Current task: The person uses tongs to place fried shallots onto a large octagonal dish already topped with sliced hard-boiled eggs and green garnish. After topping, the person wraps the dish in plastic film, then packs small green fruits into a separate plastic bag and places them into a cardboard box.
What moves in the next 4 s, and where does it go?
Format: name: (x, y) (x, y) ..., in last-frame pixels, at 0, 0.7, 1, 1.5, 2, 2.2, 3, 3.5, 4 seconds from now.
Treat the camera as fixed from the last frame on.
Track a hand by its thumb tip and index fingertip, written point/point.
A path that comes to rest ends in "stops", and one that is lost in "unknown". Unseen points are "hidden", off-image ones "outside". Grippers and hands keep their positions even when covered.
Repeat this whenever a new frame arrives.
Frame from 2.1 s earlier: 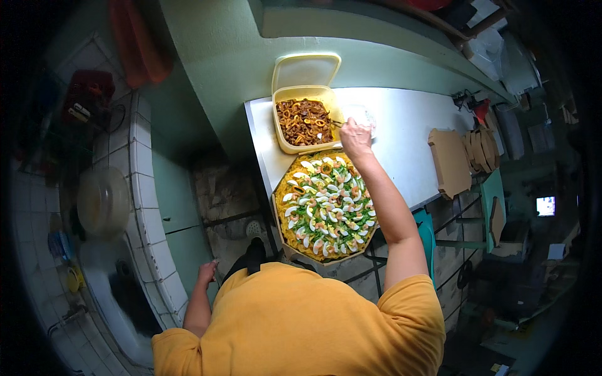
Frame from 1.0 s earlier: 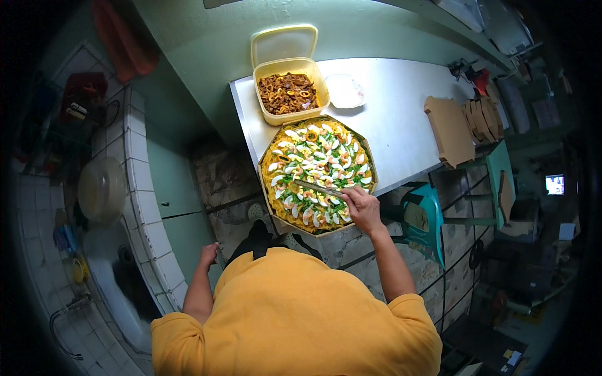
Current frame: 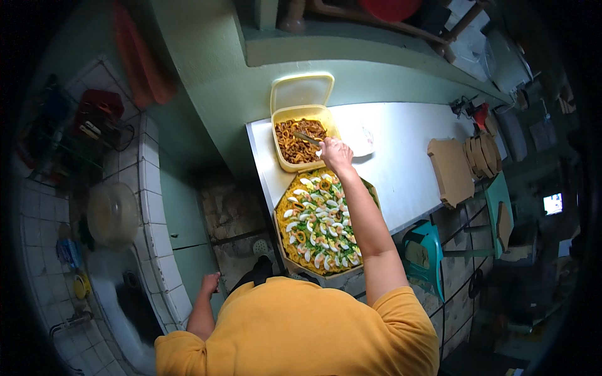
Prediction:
metal tongs: (309, 140) (302, 135) (336, 146) (382, 215) (373, 154) (337, 137) (401, 187) (398, 247) (395, 241)
left hand: (219, 272)/(218, 281) (221, 270)/(220, 279) (222, 277)/(220, 285) (222, 252)/(220, 261) (222, 265)/(218, 273) (221, 267)/(219, 276) (216, 256)/(214, 264) (221, 261)/(217, 269) (225, 269)/(220, 276)
right hand: (320, 143)/(325, 146) (312, 139)/(317, 141) (354, 158)/(354, 160) (391, 230)/(391, 232) (386, 179)/(387, 173) (346, 146)/(349, 148) (415, 212)/(418, 206) (407, 267)/(411, 262) (404, 261)/(409, 255)

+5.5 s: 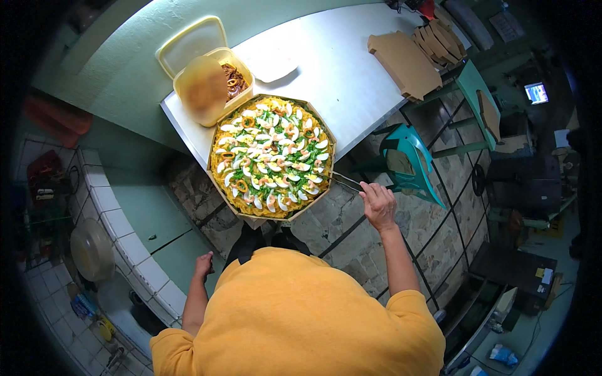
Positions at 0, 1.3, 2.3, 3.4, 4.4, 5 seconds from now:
metal tongs: (348, 182) (335, 180) (233, 86) (323, 189) (232, 100) (217, 107)
right hand: (363, 194)/(364, 183) (359, 189)/(357, 180) (243, 83)/(253, 86) (348, 198)/(349, 196) (250, 100)/(256, 100) (229, 108)/(232, 107)

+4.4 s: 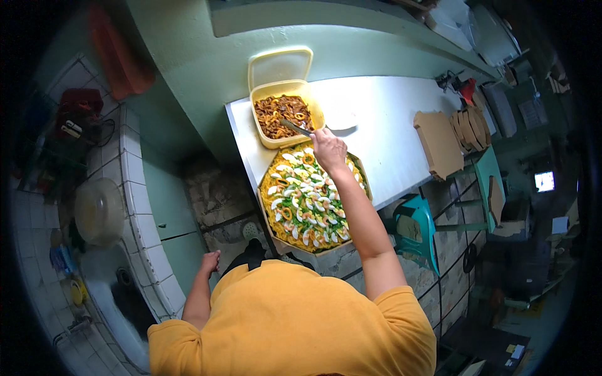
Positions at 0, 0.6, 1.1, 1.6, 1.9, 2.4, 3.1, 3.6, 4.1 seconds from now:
metal tongs: (297, 129) (281, 130) (285, 122) (309, 128) (350, 155) (356, 238) (434, 176) (394, 166) (365, 151)
left hand: (219, 250)/(218, 260) (212, 251)/(212, 260) (211, 250)/(210, 259) (211, 255)/(210, 264) (211, 247)/(210, 256) (222, 245)/(218, 254) (211, 257)/(209, 266) (213, 241)/(210, 250) (208, 246)/(206, 255)
right hand: (314, 135)/(317, 137) (291, 134)/(294, 134) (295, 122)/(303, 129) (326, 131)/(330, 137) (375, 171)/(374, 170) (375, 248)/(375, 249) (438, 208)/(433, 199) (411, 197)/(406, 189) (380, 175)/(379, 169)

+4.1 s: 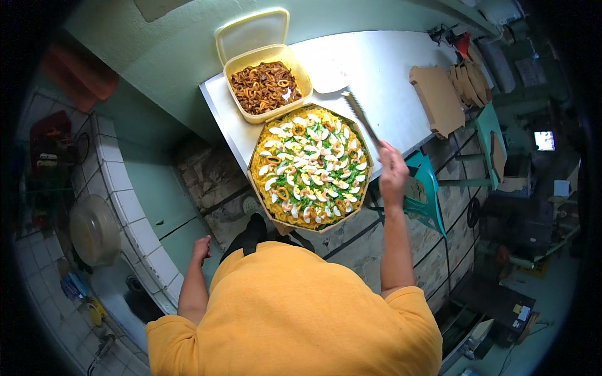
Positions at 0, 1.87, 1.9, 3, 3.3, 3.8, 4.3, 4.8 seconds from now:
metal tongs: (363, 120) (282, 88) (284, 86) (386, 166) (377, 194) (316, 100) (295, 91) (309, 88)
left hand: (210, 235)/(209, 245) (210, 242)/(210, 251) (209, 240)/(210, 249) (215, 227)/(217, 223) (224, 230)/(221, 239) (226, 235)/(226, 245) (213, 251)/(215, 260) (212, 231)/(213, 241)
right hand: (382, 147)/(380, 140) (299, 85)/(305, 88) (299, 85)/(305, 88) (399, 183)/(398, 182) (393, 205)/(392, 203) (336, 112)/(335, 111) (314, 94)/(316, 93) (325, 95)/(327, 96)

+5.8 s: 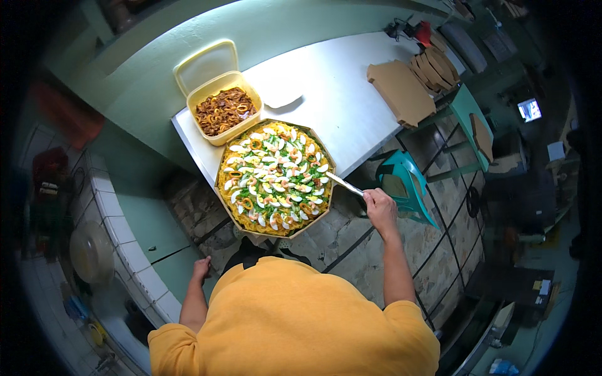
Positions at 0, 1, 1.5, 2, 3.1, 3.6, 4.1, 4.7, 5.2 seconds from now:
metal tongs: (344, 184) (238, 99) (260, 105) (310, 163) (309, 164) (318, 165) (312, 161) stops
left hand: (209, 256)/(209, 265) (200, 267)/(202, 276) (200, 260)/(201, 269) (203, 261)/(203, 270) stops
right hand: (366, 192)/(365, 192) (247, 96)/(254, 98) (283, 110)/(283, 112) (331, 172)/(331, 174) (329, 172)/(330, 171) (337, 176)/(338, 174) (329, 170)/(331, 169) (333, 171)/(335, 169) (334, 170)/(337, 169)

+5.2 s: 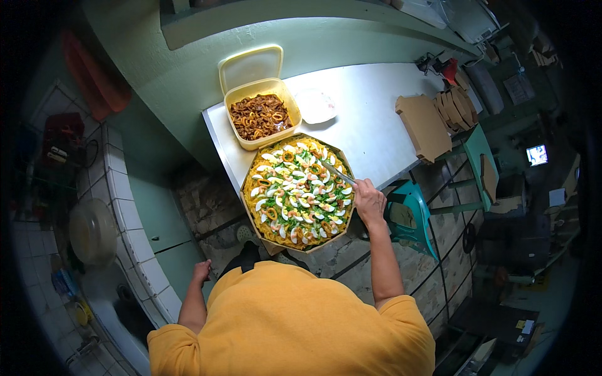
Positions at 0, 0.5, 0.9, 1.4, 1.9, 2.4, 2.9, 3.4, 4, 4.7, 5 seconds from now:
metal tongs: (339, 173) (335, 173) (337, 172) (229, 164) (259, 124) (289, 131) (313, 180) (295, 122) (297, 120) (318, 192) (287, 131)
left hand: (210, 259)/(209, 269) (209, 260)/(208, 270) (208, 260)/(208, 270) (209, 263)/(209, 272) (203, 276)/(204, 285) (205, 261)/(205, 270) (209, 264)/(209, 273) (211, 264)/(212, 273) (202, 257)/(202, 267) (214, 262)/(214, 271) (213, 264)/(214, 273)
right hand: (355, 185)/(358, 186) (351, 182)/(354, 184) (354, 182)/(357, 185) (252, 169)/(252, 167) (272, 123)/(280, 126) (313, 136)/(314, 139) (338, 184)/(338, 185) (308, 126)/(313, 128) (318, 127)/(319, 129) (342, 201)/(342, 199) (306, 136)/(308, 137)

